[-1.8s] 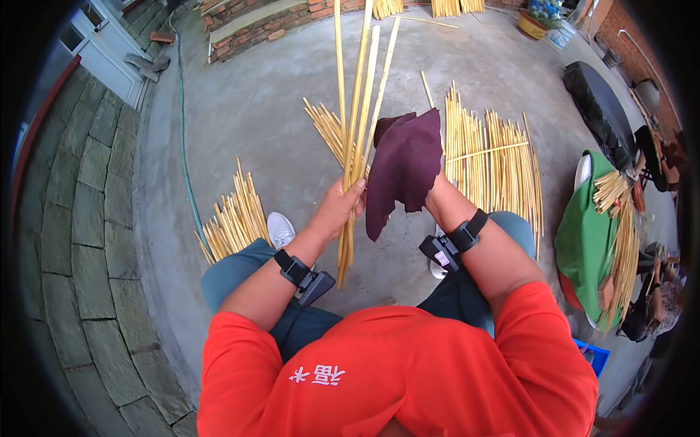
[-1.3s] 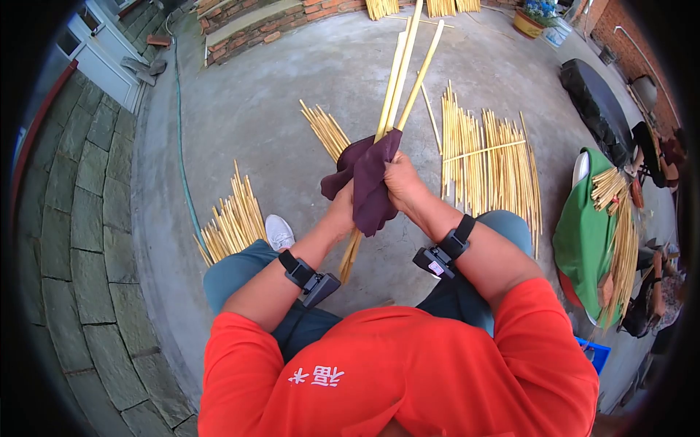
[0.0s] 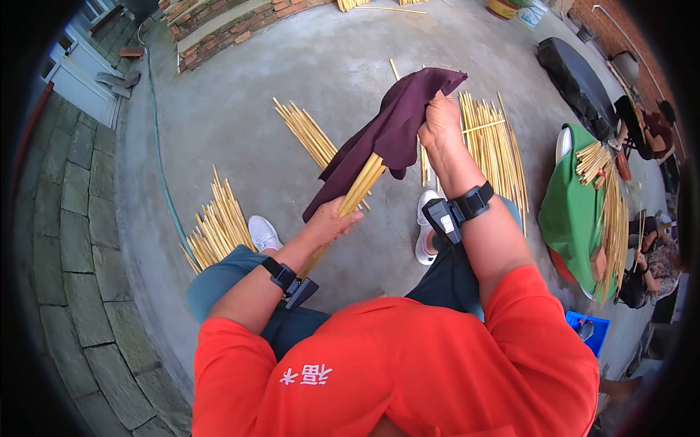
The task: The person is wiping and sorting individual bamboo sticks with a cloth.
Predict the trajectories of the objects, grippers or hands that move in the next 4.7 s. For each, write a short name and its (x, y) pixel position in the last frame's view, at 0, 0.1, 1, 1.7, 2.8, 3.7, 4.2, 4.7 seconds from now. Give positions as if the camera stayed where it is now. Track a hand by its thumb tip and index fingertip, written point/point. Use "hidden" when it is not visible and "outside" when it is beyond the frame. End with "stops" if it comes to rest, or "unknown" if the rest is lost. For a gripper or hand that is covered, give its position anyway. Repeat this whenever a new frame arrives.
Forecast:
dark purple cloth: (394, 126) (407, 117) (385, 134) (386, 156) (382, 145) (419, 138) (436, 138) (417, 149)
bunch of bamboo sticks: (372, 169) (375, 166) (168, 208) (229, 304) (215, 293) hidden hidden hidden
left hand: (362, 211)/(356, 210) (358, 214)/(353, 211) (97, 190)/(105, 182) (238, 297)/(237, 301) (231, 299)/(228, 295) (340, 193)/(337, 176) (340, 178)/(337, 159) (334, 196)/(326, 177)
right hand: (427, 71)/(422, 73) (446, 67)/(441, 69) (409, 83)/(394, 88) (392, 107)/(382, 113) (396, 96)/(386, 102) (452, 98)/(438, 97) (457, 114)/(441, 112) (439, 118)/(427, 119)

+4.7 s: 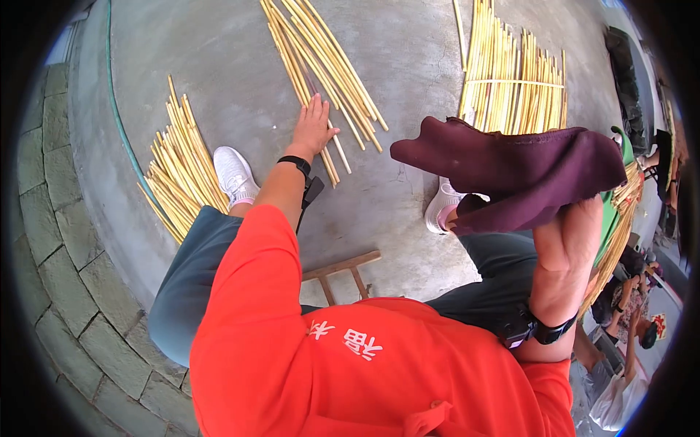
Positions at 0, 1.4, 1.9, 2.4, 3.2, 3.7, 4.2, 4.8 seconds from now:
dark purple cloth: (523, 169) (544, 189) (478, 255) (460, 190) (477, 233) (513, 199) (472, 195) (471, 184)
bunch of bamboo sticks, one purple-streaked: (304, 93) (295, 121) (298, 157) (302, 205) (487, 144) (523, 140) (496, 118) (511, 101)
left hand: (336, 125)/(326, 97) (306, 135)/(301, 136) (294, 136)/(298, 137) (317, 193)/(321, 181) (403, 262)/(417, 241) (397, 271)/(410, 244) (394, 259)/(399, 239) (391, 264)/(399, 238)
right hand: (585, 154)/(560, 130) (585, 166)/(559, 136) (580, 176)/(561, 174) (524, 132)/(490, 115) (498, 192)/(503, 171) (542, 142)/(559, 133) (489, 138)/(480, 134) (489, 129)/(480, 127)

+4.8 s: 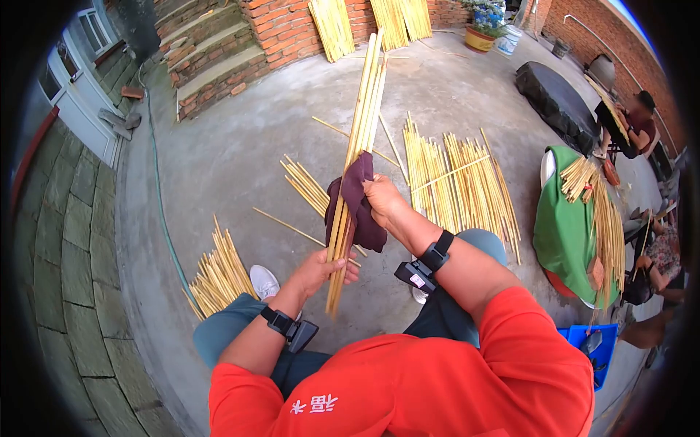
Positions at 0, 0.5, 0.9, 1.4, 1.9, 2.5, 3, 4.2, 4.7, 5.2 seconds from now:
dark purple cloth: (358, 200) (367, 191) (379, 180) (376, 186) (367, 188) (359, 194) (424, 141) (384, 173) (347, 215) (383, 167)
bunch of bamboo sticks, one purple-streaked: (357, 166) (361, 167) (373, 169) (371, 170) (365, 173) (354, 191) (285, 199) (372, 197) (341, 197) (352, 203)
left hand: (346, 256)/(353, 253) (343, 263)/(351, 260) (340, 271)/(348, 268) (342, 268)/(348, 264) (345, 272)/(350, 268) (352, 245)/(345, 243) (314, 236)/(316, 237) (352, 250)/(351, 255) (338, 235)/(328, 235) (338, 247)/(330, 247)
right hand: (351, 177)/(348, 178) (362, 170)/(357, 167) (380, 156)/(377, 150) (373, 158)/(371, 156) (363, 168)/(363, 163) (365, 160)/(362, 158) (447, 119)/(431, 112) (396, 132)/(393, 135) (338, 190)/(338, 186) (389, 137)/(385, 138)

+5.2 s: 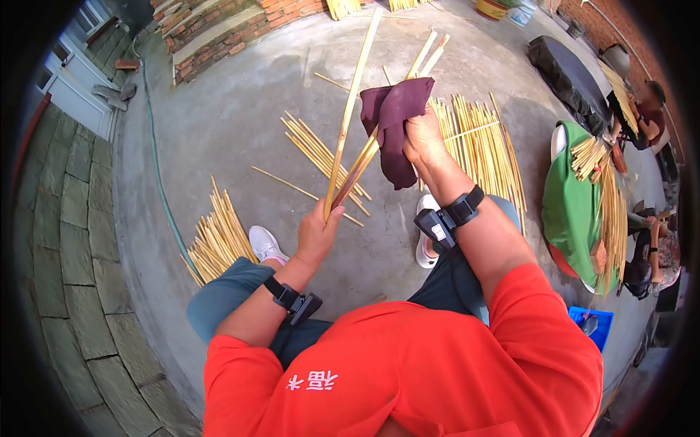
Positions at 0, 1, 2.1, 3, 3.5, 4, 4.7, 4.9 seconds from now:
dark purple cloth: (394, 120) (392, 117) (396, 122) (360, 158) (400, 120) (341, 180) (357, 163) (341, 185)
bunch of bamboo sticks, one purple-streaked: (359, 158) (360, 161) (364, 168) (364, 168) (369, 166) (357, 158) (344, 159) (342, 153)
left hand: (343, 206)/(333, 205) (335, 205)/(339, 217) (351, 217)/(345, 229) (357, 212)/(363, 223) (345, 206)/(336, 199) (345, 200)/(355, 216) (339, 194)/(354, 215) (341, 201)/(357, 224)
right hand: (401, 89)/(396, 90) (409, 79)/(406, 80) (400, 90)/(387, 89) (364, 127)/(366, 125) (412, 79)/(405, 84) (342, 151)/(344, 147) (353, 136)/(347, 134) (335, 165)/(331, 162)

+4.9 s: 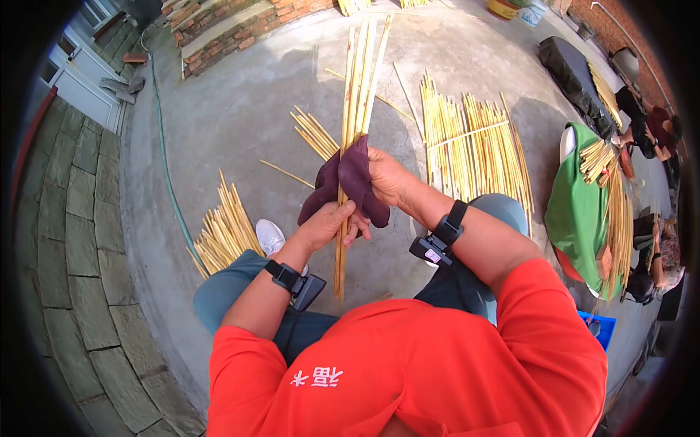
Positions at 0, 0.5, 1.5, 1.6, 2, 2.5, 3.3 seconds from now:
dark purple cloth: (350, 180) (347, 163) (374, 162) (365, 164) (369, 162) (360, 181) (376, 147)
bunch of bamboo sticks, one purple-streaked: (352, 147) (348, 139) (283, 187) (229, 208) (163, 252) (214, 298) (217, 296)
left hand: (349, 196)/(365, 220) (357, 210)/(354, 203) (236, 196)/(234, 188) (197, 209)/(196, 198) (153, 286)/(147, 280) (231, 302)/(231, 306) (182, 245)/(175, 238)
right hand: (344, 160)/(341, 157) (343, 149)/(345, 138) (355, 162)/(351, 152) (355, 158)/(350, 146) (364, 130)/(364, 125) (352, 145)/(351, 144) (394, 96)/(389, 98)

